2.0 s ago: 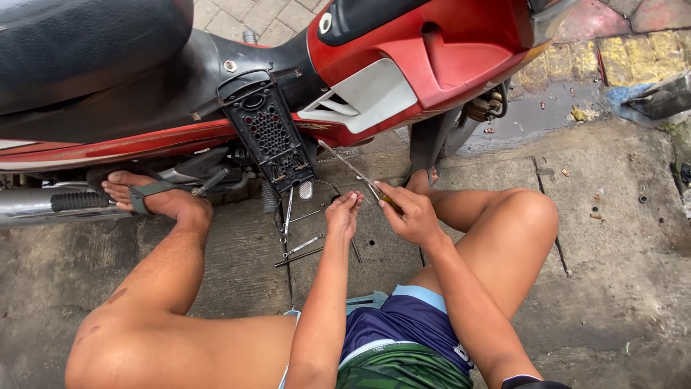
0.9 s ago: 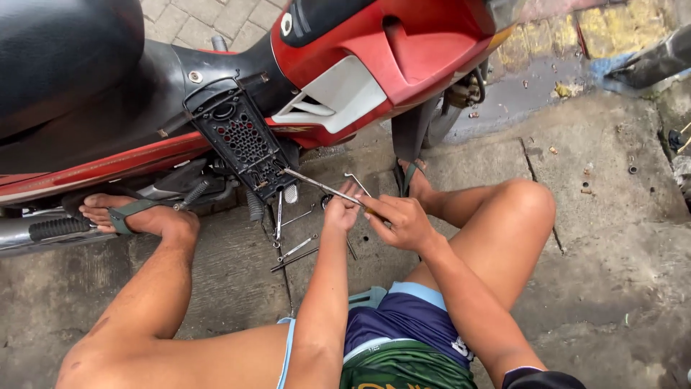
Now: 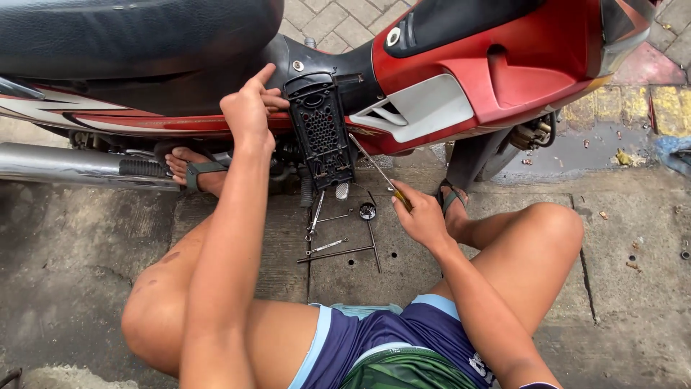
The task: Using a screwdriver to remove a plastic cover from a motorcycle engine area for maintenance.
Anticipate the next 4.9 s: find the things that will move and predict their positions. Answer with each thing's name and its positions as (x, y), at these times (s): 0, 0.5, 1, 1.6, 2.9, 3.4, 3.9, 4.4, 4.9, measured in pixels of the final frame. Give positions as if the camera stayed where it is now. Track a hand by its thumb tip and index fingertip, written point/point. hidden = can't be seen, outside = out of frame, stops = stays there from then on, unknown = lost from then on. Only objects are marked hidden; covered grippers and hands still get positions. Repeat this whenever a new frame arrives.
yellow-handled screwdriver: (382, 175) (365, 161) (364, 175) (361, 185) stops
left hand: (265, 91)/(280, 77) (274, 144)/(277, 137) (328, 163)/(330, 162) (335, 161)/(344, 159) (338, 155)/(344, 156) (338, 155)/(344, 155) (338, 153)/(345, 154) stops
right hand: (395, 199)/(393, 181) (374, 181)/(370, 170) (373, 201)/(371, 185) (369, 205)/(368, 188) (366, 207)/(364, 192) (365, 201)/(363, 190) (372, 189)/(361, 189) (368, 184)/(359, 184) (363, 181)/(358, 179)

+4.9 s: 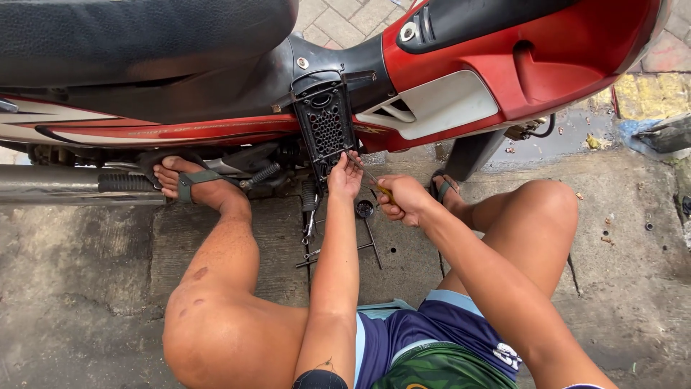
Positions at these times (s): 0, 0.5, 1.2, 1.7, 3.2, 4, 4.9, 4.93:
right hand: (381, 181)/(373, 179) (373, 195)/(383, 177) (386, 194)/(377, 190) (394, 183)/(394, 177) (386, 197)/(380, 190) stops

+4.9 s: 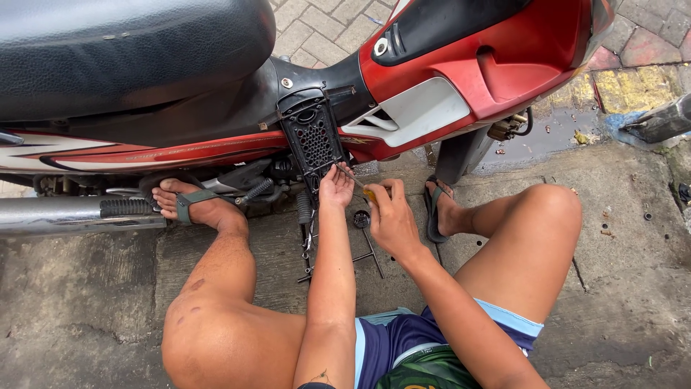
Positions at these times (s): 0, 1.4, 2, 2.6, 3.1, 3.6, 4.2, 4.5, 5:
right hand: (375, 201)/(367, 189) (374, 199)/(370, 190) (370, 201)/(368, 193) (376, 198)/(377, 189) (376, 198)/(385, 188) (381, 207)/(376, 196) (380, 201)/(381, 200) (374, 204)/(378, 196) (382, 202)/(385, 191)

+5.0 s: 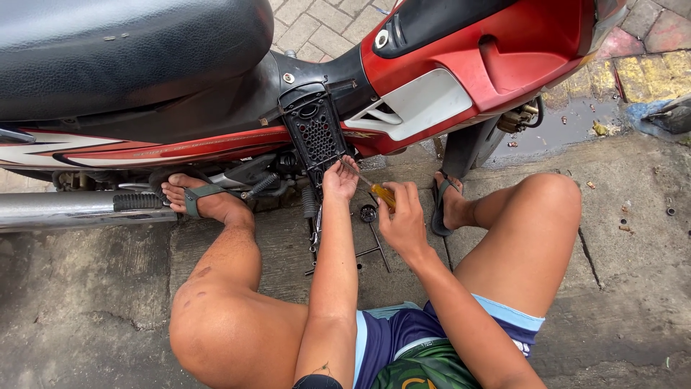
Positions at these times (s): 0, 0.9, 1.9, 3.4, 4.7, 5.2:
yellow-handled screwdriver: (370, 185) (372, 186) (395, 203) (368, 189) (363, 165) (366, 166)
right hand: (381, 197)/(384, 186) (383, 199)/(381, 189) (405, 224)/(403, 219) (380, 207)/(382, 201) (365, 170)/(369, 170) (364, 173)/(377, 180)

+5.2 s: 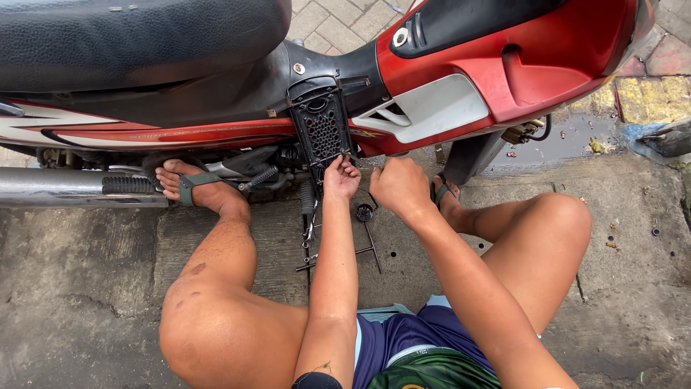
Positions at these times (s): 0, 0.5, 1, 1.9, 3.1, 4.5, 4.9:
right hand: (376, 173)/(387, 182) (375, 174)/(386, 184) (374, 184)/(381, 189) (370, 170)/(384, 187) (371, 181)/(371, 172) (381, 175)/(384, 165) (379, 176)/(376, 171)

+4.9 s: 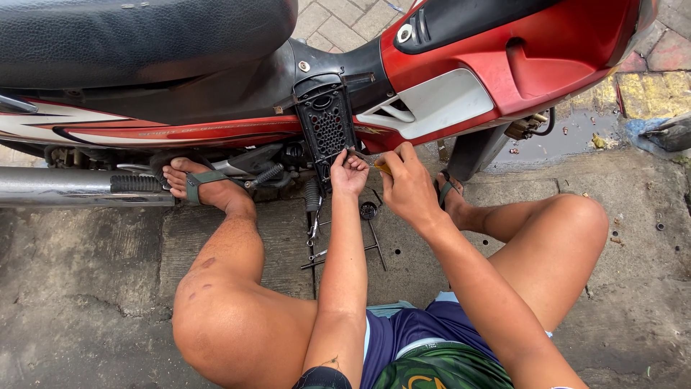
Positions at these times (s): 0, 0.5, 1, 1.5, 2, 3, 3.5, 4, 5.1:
yellow-handled screwdriver: (378, 163) (382, 169) (383, 175) (381, 175) (383, 176) stops
right hand: (385, 169)/(382, 163) (387, 176)/(388, 165) (383, 185)/(394, 169) (390, 185)/(386, 181) (391, 185)/(394, 175) (387, 189)/(397, 172) (394, 184)/(389, 176) (397, 184)/(394, 174) (389, 179)/(398, 168)

